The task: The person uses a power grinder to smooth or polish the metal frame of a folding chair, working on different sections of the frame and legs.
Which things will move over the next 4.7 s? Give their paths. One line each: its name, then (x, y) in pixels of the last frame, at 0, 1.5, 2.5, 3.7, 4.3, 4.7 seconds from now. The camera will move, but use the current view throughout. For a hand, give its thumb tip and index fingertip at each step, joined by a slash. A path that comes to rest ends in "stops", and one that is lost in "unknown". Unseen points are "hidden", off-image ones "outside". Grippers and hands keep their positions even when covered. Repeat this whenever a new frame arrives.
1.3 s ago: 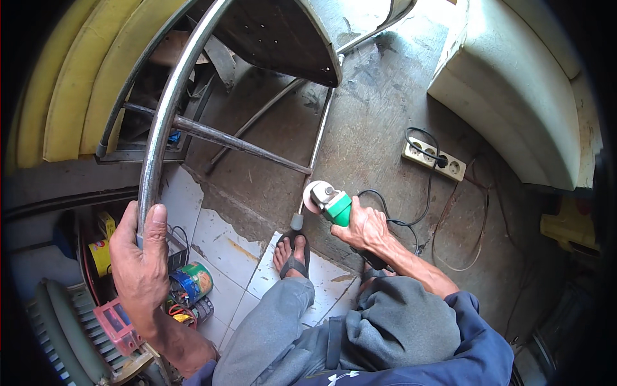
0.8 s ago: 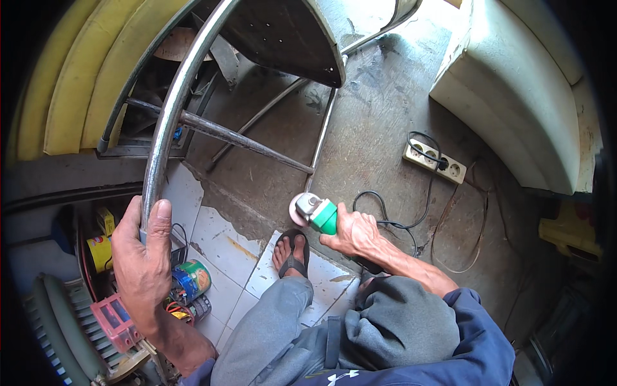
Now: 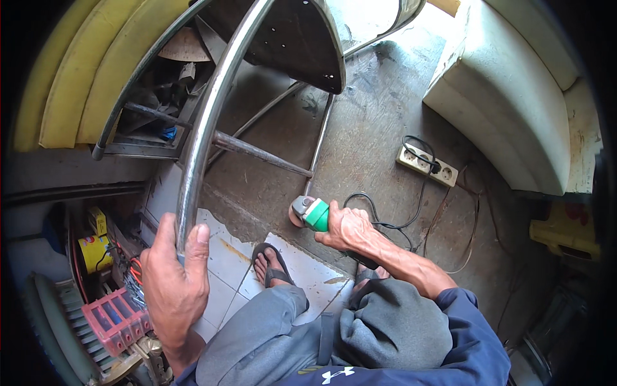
green angle grinder: (318, 216) (311, 202) (315, 156) (343, 180) (346, 187) (349, 188)
left hand: (203, 223)/(189, 237) (234, 253)/(217, 263) (233, 253)/(218, 260) (218, 237)/(210, 252) (185, 204)/(183, 225) (176, 195)/(174, 217)
right hand: (320, 232)/(339, 211) (308, 221)/(327, 203) (333, 164)/(326, 143) (345, 197)/(356, 166) (348, 200)/(358, 173) (347, 201)/(358, 180)

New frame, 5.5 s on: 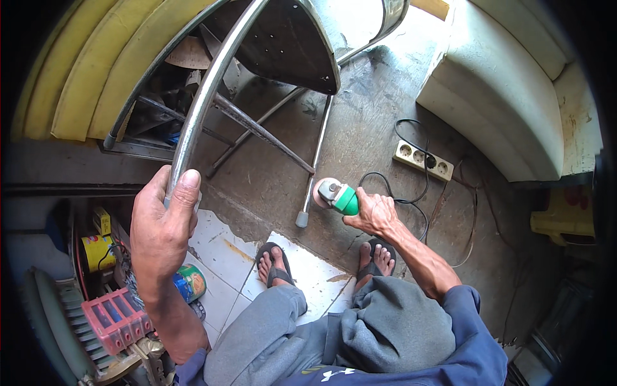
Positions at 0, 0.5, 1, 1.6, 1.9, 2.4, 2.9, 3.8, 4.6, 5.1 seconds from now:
green angle grinder: (346, 201) (385, 210) hidden hidden hidden hidden hidden hidden hidden hidden
metal folding chair: (277, 75) (218, 107) (213, 116) (218, 109) (223, 106) (225, 104) (225, 104) (225, 103) stops
left hand: (197, 170)/(194, 193) (299, 202)/(263, 124) (326, 192)/(317, 182) (302, 272)/(323, 206) (328, 257)/(338, 184) (343, 250)/(336, 180) (336, 234)/(331, 175) (343, 244)/(331, 169) (344, 245)/(341, 170) (344, 246)/(352, 165)
right hand: (349, 219)/(362, 200) (379, 230)/(399, 213) (344, 242)/(363, 213) (326, 255)/(348, 222) (316, 276)/(346, 242) (299, 309)/(336, 275) (295, 321)/(335, 281) (299, 303)/(332, 272) (306, 281)/(326, 253) (330, 286)/(332, 267)

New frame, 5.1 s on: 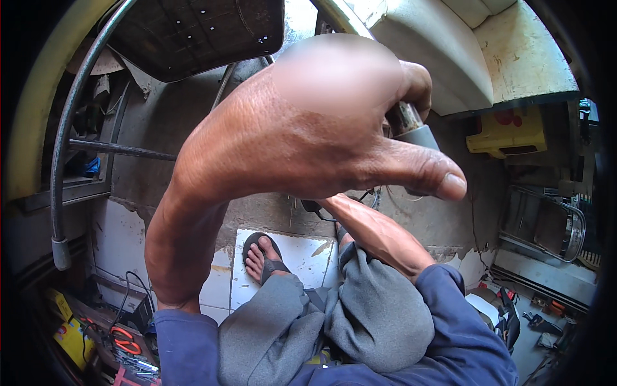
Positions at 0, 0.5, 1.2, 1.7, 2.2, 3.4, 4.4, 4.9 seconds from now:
green angle grinder: hidden hidden hidden hidden (286, 180) (235, 153) (204, 158) (204, 151)
metal folding chair: (212, 58) (223, 53) (241, 44) (218, 64) (194, 73) (199, 55) (195, 47) (196, 49)
left hand: (430, 191)/(389, 117) (436, 193)/(396, 116) (421, 186)/(391, 116) (419, 166)/(398, 100) (70, 207)/(51, 206) (68, 198)/(65, 224) (67, 198)/(67, 219) (64, 201)/(64, 224)
right hand: (350, 254)/(334, 237) (345, 312)/(353, 265) (362, 292)/(368, 252) (318, 188)/(328, 167) (294, 199)/(306, 168) (229, 170)/(250, 153) (189, 174)/(214, 157) (194, 166)/(212, 154)

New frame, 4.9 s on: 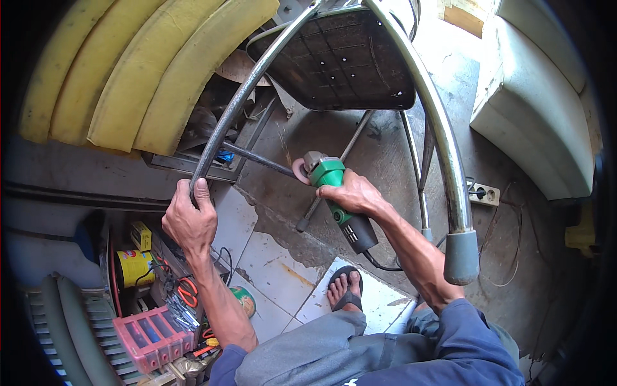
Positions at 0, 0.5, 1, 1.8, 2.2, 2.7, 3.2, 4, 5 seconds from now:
green angle grinder: (332, 183) (308, 169) (329, 175) (334, 180) (341, 182) (307, 185) (339, 206) (319, 182) (327, 180)
metal folding chair: (337, 98) (337, 99) (337, 98) (332, 100) (341, 99) (338, 100) (339, 100) (328, 103) (355, 92)
left hand: (202, 177)/(193, 192) (198, 180)/(191, 195) (198, 179)/(191, 195) (198, 180)/(190, 195) (199, 182)/(191, 198) (197, 178)/(190, 192) (199, 177)/(191, 191) (197, 179)/(189, 193) (234, 169)/(221, 190)
right hand: (320, 194)/(338, 187) (297, 176)/(312, 170) (322, 186)/(335, 181) (333, 188)/(345, 189) (332, 193)/(351, 177) (299, 197)/(323, 180) (330, 215)/(354, 207) (318, 195)/(342, 178) (313, 195)/(346, 176)

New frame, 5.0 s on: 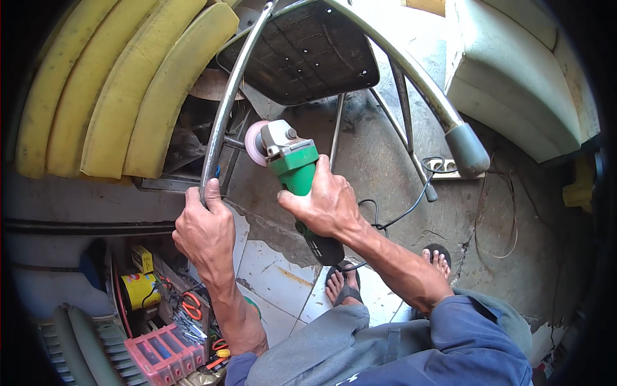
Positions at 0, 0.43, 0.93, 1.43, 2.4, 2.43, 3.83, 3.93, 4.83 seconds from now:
green angle grinder: (299, 178) (334, 191) (337, 190) (294, 202) (312, 195) (307, 193) (304, 173) (301, 171) (285, 174)
metal folding chair: (310, 89) (309, 91) (309, 90) (306, 90) (304, 88) (305, 88) (310, 83) (308, 82) (295, 68)
left hand: (208, 179)/(201, 201) (216, 182)/(209, 203) (213, 191)/(209, 197) (206, 194)/(207, 194) (205, 197)/(207, 197) (205, 197)/(207, 197) (201, 200)/(203, 200) (203, 198)/(204, 199) (190, 215)/(209, 210)
right hand: (286, 194)/(318, 171) (322, 202)/(349, 191) (325, 200)/(352, 191) (276, 217)/(309, 193) (299, 205)/(327, 192) (291, 206)/(320, 189) (296, 187)/(324, 169) (292, 185)/(320, 167) (271, 194)/(298, 159)

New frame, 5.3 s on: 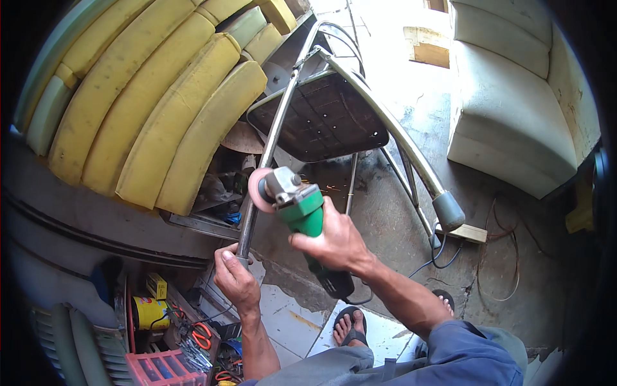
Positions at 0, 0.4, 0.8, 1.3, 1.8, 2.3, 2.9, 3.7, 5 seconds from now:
green angle grinder: (307, 220) (293, 211) (389, 280) (443, 188) (317, 245) (355, 206) (337, 245) (319, 258) (296, 264)
metal folding chair: (321, 135) (326, 132) (323, 139) (334, 141) (324, 143) (300, 143) (306, 148) stops
left hand: (224, 252)/(238, 250) (227, 246)/(238, 242) (193, 219)/(200, 220) (310, 237)/(286, 228) (234, 287)/(229, 283) (222, 287)/(222, 285) stops
right hand: (295, 236)/(318, 208) (288, 234)/(312, 201) (395, 303)/(403, 269) (443, 210)/(454, 175) (327, 269)/(338, 223) (354, 225)/(371, 192) (339, 266)/(347, 228) (334, 279)/(326, 233) (316, 269)/(305, 236)

